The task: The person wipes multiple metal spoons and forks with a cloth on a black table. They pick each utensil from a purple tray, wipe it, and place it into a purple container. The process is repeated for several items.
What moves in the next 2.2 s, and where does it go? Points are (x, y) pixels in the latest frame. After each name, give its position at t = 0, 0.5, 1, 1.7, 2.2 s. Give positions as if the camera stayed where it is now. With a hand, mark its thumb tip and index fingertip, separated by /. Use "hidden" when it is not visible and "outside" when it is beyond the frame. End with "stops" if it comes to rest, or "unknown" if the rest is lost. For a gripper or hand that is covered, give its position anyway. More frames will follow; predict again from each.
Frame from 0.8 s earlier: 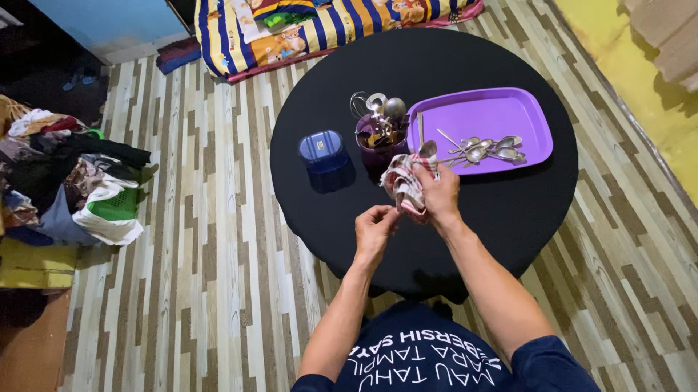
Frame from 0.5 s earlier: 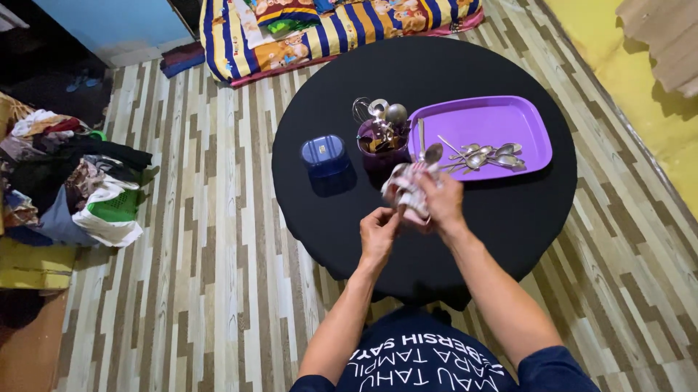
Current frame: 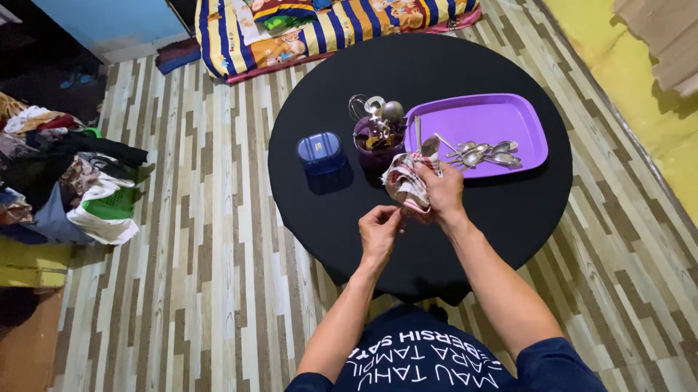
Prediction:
pink and white checked cloth: (409, 184) (398, 214) (411, 232) (405, 182) (405, 186)
metal spoon: (417, 174) (403, 177) (386, 175) hidden hidden
left hand: (403, 210)/(403, 210) (384, 180)/(385, 174) (386, 171)/(394, 172) (384, 193)/(389, 196) (392, 200)/(392, 202)
right hand: (411, 161)/(416, 167) (391, 197)/(397, 199) (400, 223)/(407, 222) (404, 171)/(409, 163) (407, 174)/(413, 165)

